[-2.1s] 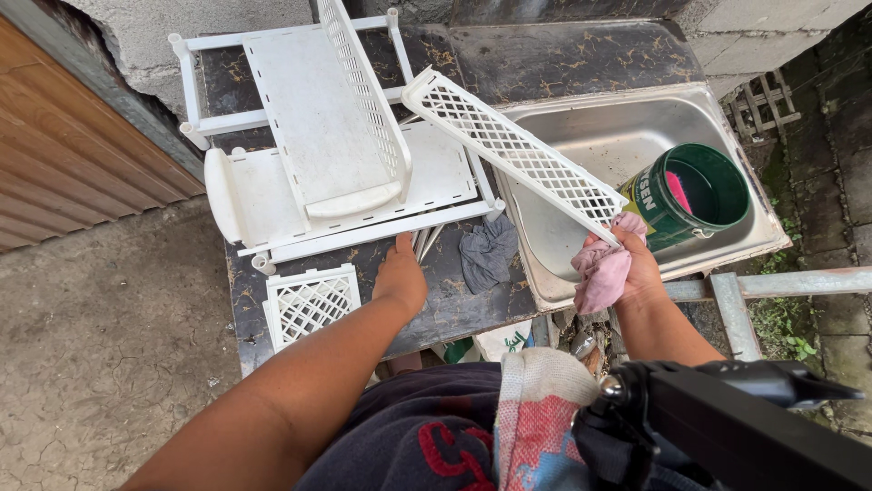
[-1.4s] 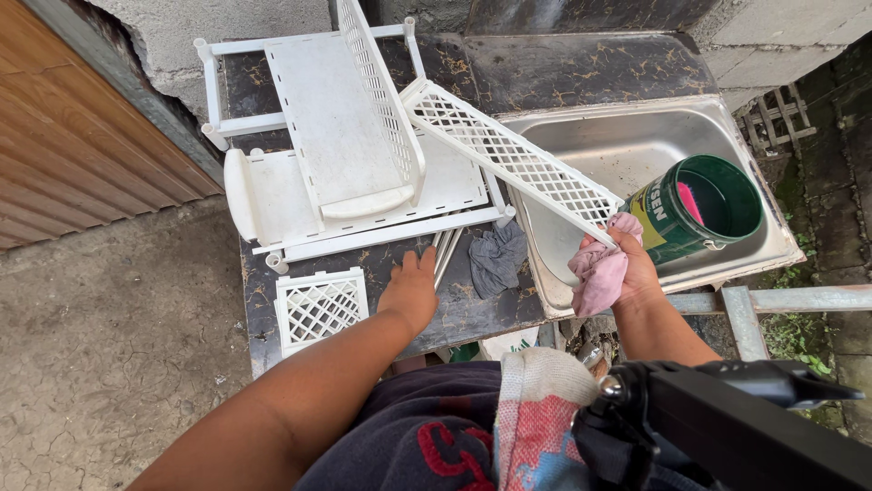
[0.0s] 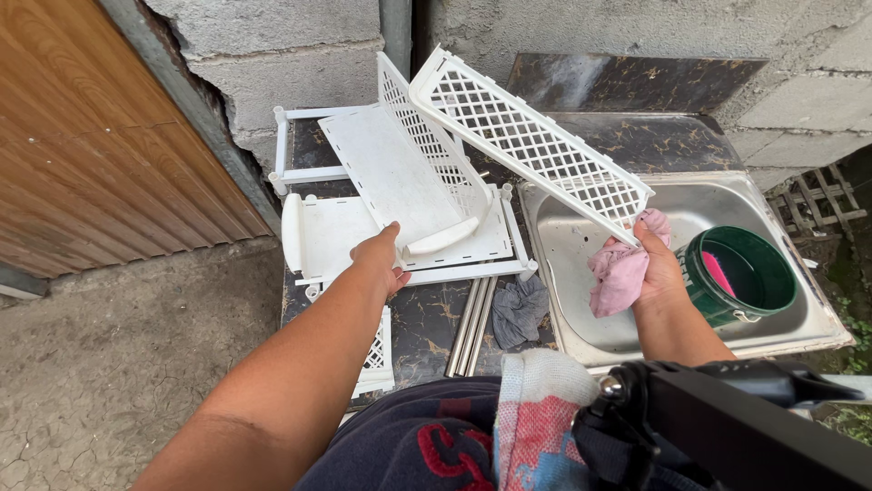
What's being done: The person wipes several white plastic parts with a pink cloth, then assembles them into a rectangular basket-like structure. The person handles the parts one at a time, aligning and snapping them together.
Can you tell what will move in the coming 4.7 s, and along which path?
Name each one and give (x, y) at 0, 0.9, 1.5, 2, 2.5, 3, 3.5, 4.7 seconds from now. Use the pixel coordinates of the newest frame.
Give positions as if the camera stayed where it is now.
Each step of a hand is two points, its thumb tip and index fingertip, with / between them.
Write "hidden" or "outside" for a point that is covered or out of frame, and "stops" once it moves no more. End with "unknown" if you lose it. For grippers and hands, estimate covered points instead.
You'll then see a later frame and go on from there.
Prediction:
pink cloth: (623, 269) (613, 273) (532, 255) (456, 246) stops
long white lattice panel: (529, 142) (526, 180) (420, 225) (418, 234) stops
long white lattice panel: (431, 136) (358, 90) (271, 106) (278, 113) (255, 116) (268, 109) (335, 74) (412, 97)
solid white shelf panel: (395, 177) (279, 109) (205, 138) (224, 153) (210, 160) (219, 150) (273, 108) (346, 111)
shiny metal rod: hidden hidden (451, 182) (451, 182) (455, 175) (413, 166) (398, 162) (459, 335)
left hand: (394, 225)/(379, 250) (241, 168)/(250, 147) (179, 216)/(188, 197) (197, 223)/(210, 202) (189, 232)/(205, 213) (189, 225)/(206, 206) (249, 186)/(265, 167) (315, 197)/(328, 184)
right hand: (637, 223)/(636, 217) (619, 232)/(614, 229) (524, 212)/(535, 205) (459, 178)/(461, 175) (423, 189)/(443, 179) (427, 183)/(450, 191) (446, 196)/(442, 192) (467, 302)/(461, 292)

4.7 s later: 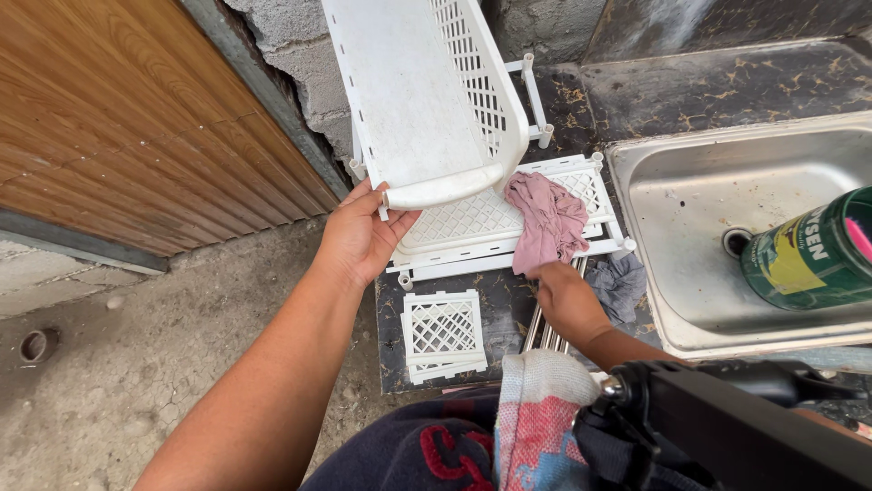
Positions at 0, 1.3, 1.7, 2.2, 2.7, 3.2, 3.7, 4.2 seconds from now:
long white lattice panel: (477, 71) outside (671, 16) (544, 11) (538, 18) (521, 61) (593, 66) (605, 74)
solid white shelf panel: (406, 93) outside (537, 1) (540, 52) (529, 104) (478, 110) (515, 77) (536, 116)
shiny metal rod: (535, 325) (518, 325) (518, 325) (518, 325) (518, 325) hidden hidden hidden
left hand: (382, 187)/(393, 172) (500, 107)/(489, 79) (431, 119)/(440, 106) (346, 67)/(397, 100) (428, 73)/(465, 114) (524, 139)/(507, 121) (549, 170)/(546, 116) (538, 182)/(555, 127)
right hand: (539, 287)/(532, 276) (519, 142)/(524, 93) (794, 8)/(741, 30) (801, 49)/outside (633, 95)/(662, 94) (551, 163)/(536, 177) (572, 134)/(554, 127) (574, 151)/(558, 145)

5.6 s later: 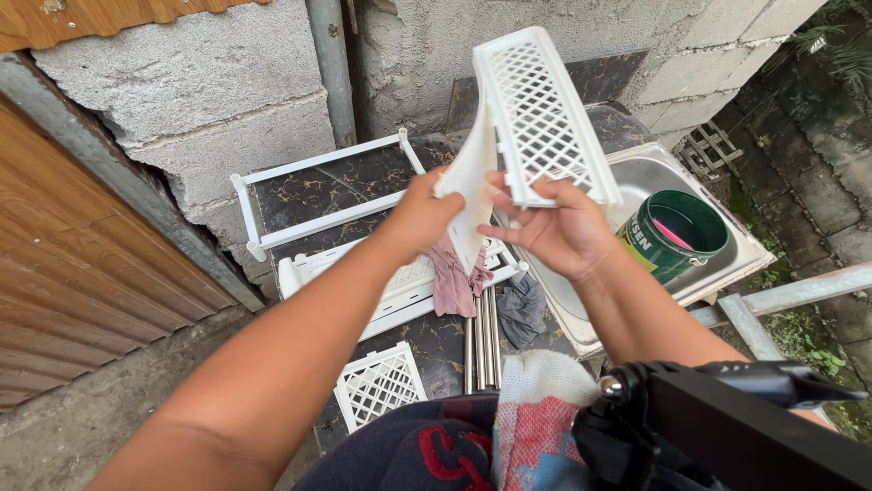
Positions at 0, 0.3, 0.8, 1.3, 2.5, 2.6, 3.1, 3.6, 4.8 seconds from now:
long white lattice panel: (541, 116) (545, 108) (546, 133) (484, 136) (517, 160) (518, 157) (492, 170) (528, 187) (600, 190)
solid white shelf panel: (470, 170) (479, 152) (508, 185) (483, 213) (473, 222) (468, 221) (476, 232) (490, 220) (362, 171)
left hand: (470, 202)/(484, 164) (476, 192)/(481, 153) (498, 177)/(507, 188) (396, 109)/(405, 137) (470, 201)/(459, 200) (463, 208)/(452, 205) (434, 130)/(415, 141) (480, 146)/(447, 167) (294, 218)/(299, 218)
right hand: (534, 179)/(505, 168) (527, 169)/(499, 164) (543, 198)/(519, 184) (557, 238)/(523, 216) (534, 100)/(537, 97) (534, 101)/(537, 94) (516, 129)/(522, 133) (500, 61)/(518, 63) (575, 58)/(592, 82)

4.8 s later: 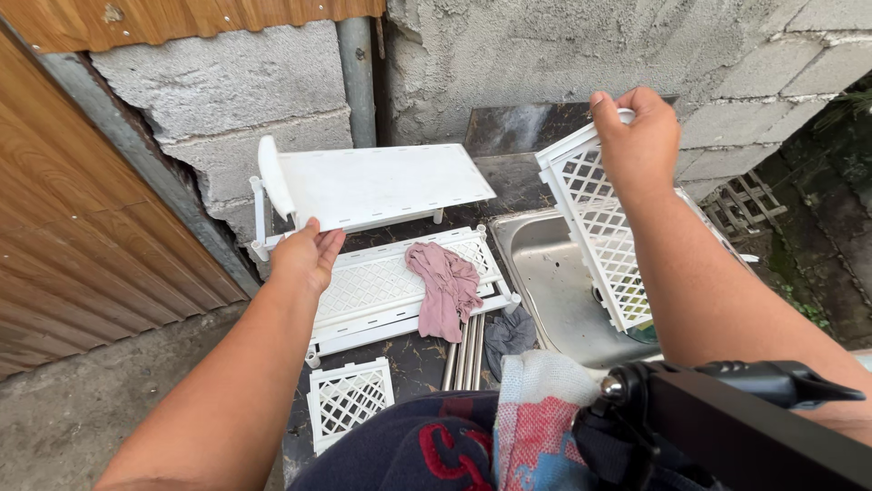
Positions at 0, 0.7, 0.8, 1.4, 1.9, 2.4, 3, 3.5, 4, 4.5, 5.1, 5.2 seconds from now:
pink cloth: (444, 286) (444, 286) (444, 286) (449, 287) (506, 259) (432, 270) (578, 244) (491, 226) (606, 201) (559, 217) (659, 224) (665, 217)
long white lattice panel: (613, 225) (502, 231) (558, 236) (399, 199) (401, 193) (540, 199) (508, 267) (540, 259) (486, 253) (505, 241) (529, 214) (534, 206)
solid white shelf panel: (381, 184) (314, 234) stops
left hand: (313, 223)/(317, 223) (446, 217)/(493, 256) (447, 210)/(495, 236) (350, 248)/(367, 220) (352, 248)/(368, 212) (460, 228)/(484, 234) (445, 295)/(473, 267) (461, 249)/(475, 239) (394, 250)/(418, 233) (431, 249)/(460, 230) (358, 194)/(406, 220) (354, 208)/(389, 237)
right hand: (597, 95)/(613, 119) (483, 183)/(505, 178) (459, 206)/(480, 192) (461, 313)/(452, 293) (535, 227)/(531, 224) (443, 239)/(435, 203) (605, 199)/(610, 193) (487, 232)/(487, 198) (621, 203)/(630, 174) (553, 208)/(580, 179) (698, 164)/(720, 171) (733, 151)/(736, 162)

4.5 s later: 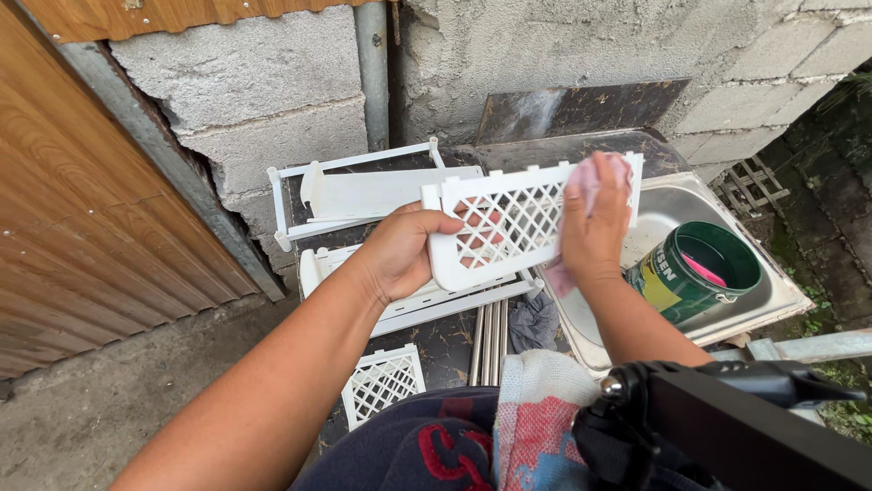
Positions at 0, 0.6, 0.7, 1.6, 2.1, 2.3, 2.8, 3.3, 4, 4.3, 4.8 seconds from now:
pink cloth: (586, 191) (681, 202) (687, 195) (463, 180) (528, 210) (592, 237) (518, 220) (430, 222) (448, 216) (528, 209) (580, 196)
long white lattice panel: (529, 218) (549, 194) (554, 187) (568, 184) (517, 200) (516, 203) (482, 203) (494, 164) (492, 198) (442, 209) (450, 170)
left hand: (456, 226)/(483, 208) (383, 173)/(426, 201) (377, 188)/(409, 218) (453, 148)/(500, 157) (464, 193)/(467, 162) (450, 212)/(457, 170) (475, 226)/(490, 181) (393, 167)/(431, 150) (420, 211)/(428, 188) (372, 223)/(388, 186) (325, 182)/(332, 152)
right hand: (573, 188)/(599, 160) (718, 144)/(739, 151) (754, 130)/(755, 142) (473, 184)/(467, 136) (538, 199)/(529, 170) (589, 195)/(596, 183) (508, 170)/(514, 163) (437, 228)/(415, 206) (443, 183)/(430, 161) (537, 167)/(530, 152) (592, 131)/(572, 136)

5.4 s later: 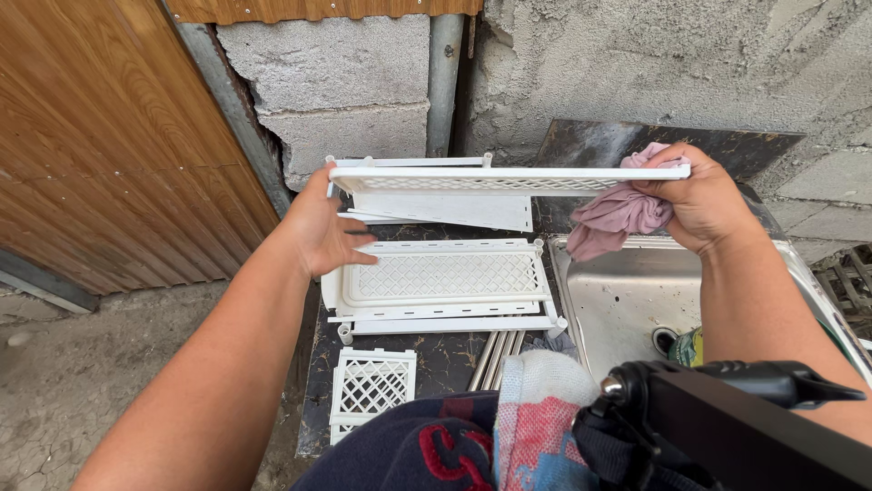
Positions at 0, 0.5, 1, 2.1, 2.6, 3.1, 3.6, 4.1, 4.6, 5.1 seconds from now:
pink cloth: (620, 207) (624, 192) (440, 230) (614, 216) (591, 272) (554, 331) (570, 351) (580, 357) (626, 377) (602, 338)
long white lattice panel: (507, 179) (465, 189) (535, 208) (515, 217) (498, 243) (445, 175) (461, 259) (458, 273) (474, 281) (474, 281)
solid white shelf panel: (439, 207) (439, 207) (439, 207) (439, 207) (439, 207) (439, 207) (439, 207) (439, 207) (487, 185) (492, 175)
left hand: (327, 165)/(349, 197) (386, 214)/(412, 193) (450, 215)/(468, 211) (446, 210)/(458, 189) (435, 241)/(444, 220) (366, 196)/(374, 183) (366, 249)/(370, 244) (392, 284)/(387, 237) (426, 203)/(424, 213) (427, 187)/(435, 196)
right hand: (638, 178)/(648, 168) (624, 163)/(659, 147) (460, 246)/(434, 205) (614, 218)/(613, 193) (584, 246)/(598, 221) (554, 310)/(561, 297) (576, 339)/(577, 328) (589, 352)/(589, 340) (634, 363)/(632, 353) (612, 320)/(605, 312)

